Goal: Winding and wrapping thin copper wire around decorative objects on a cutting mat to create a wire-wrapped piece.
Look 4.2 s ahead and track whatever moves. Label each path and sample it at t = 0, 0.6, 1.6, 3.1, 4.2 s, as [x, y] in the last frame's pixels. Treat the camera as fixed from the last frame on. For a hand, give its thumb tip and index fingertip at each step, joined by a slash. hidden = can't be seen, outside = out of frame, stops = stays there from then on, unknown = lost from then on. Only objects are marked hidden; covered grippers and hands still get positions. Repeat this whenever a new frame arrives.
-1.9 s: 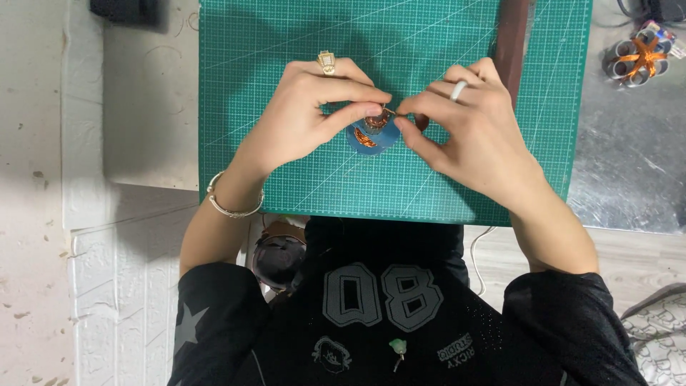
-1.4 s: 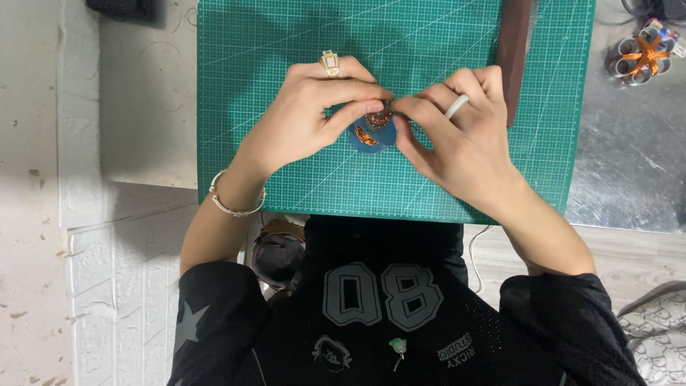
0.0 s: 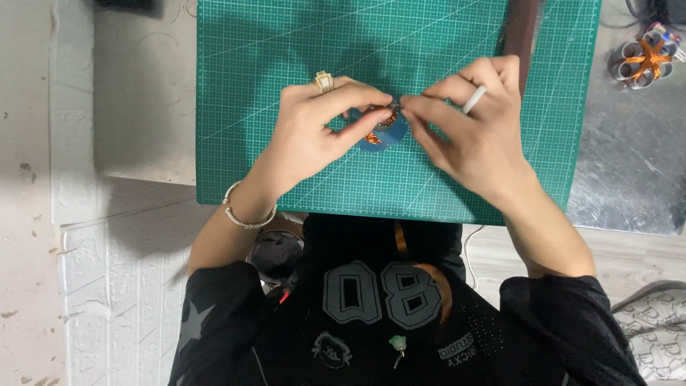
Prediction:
right hand: [400, 104]/[404, 99] [402, 108]/[404, 104] [409, 98]/[406, 107] [385, 121]/[392, 119] [397, 106]/[401, 106]

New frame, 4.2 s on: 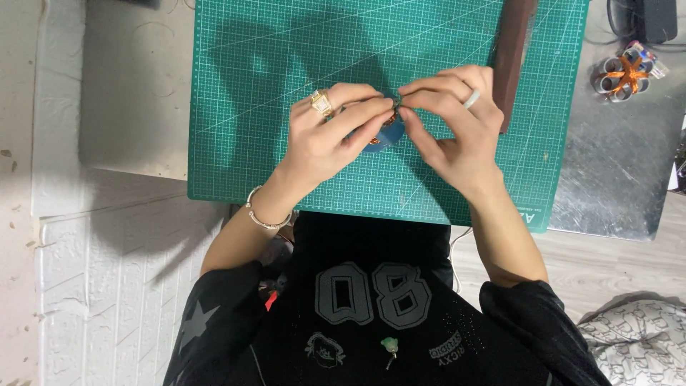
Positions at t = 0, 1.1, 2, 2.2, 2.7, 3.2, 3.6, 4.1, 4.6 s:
wire-wrapped ornament on blue base: [387, 128] [379, 129] [378, 128] [381, 125] [390, 109] [403, 75] [403, 75] [398, 79] [397, 82]
thin copper wire strand: [398, 104] [396, 105] [400, 105] [404, 101] [413, 92] [423, 81] stops
left hand: [389, 108]/[387, 103] [389, 104]/[398, 97] [392, 117]/[392, 100] [391, 118]/[392, 99] [396, 87]/[404, 76] [387, 59]/[395, 37] [404, 77]/[408, 74] [407, 50]/[409, 42] [384, 59]/[395, 57]
right hand: [400, 105]/[403, 104] [401, 112]/[399, 111] [412, 101]/[409, 110] [409, 98]/[405, 105] [418, 105]/[418, 99] [383, 234]/[375, 217] [431, 257]/[423, 253] [468, 89]/[466, 89] [433, 97]/[434, 88]

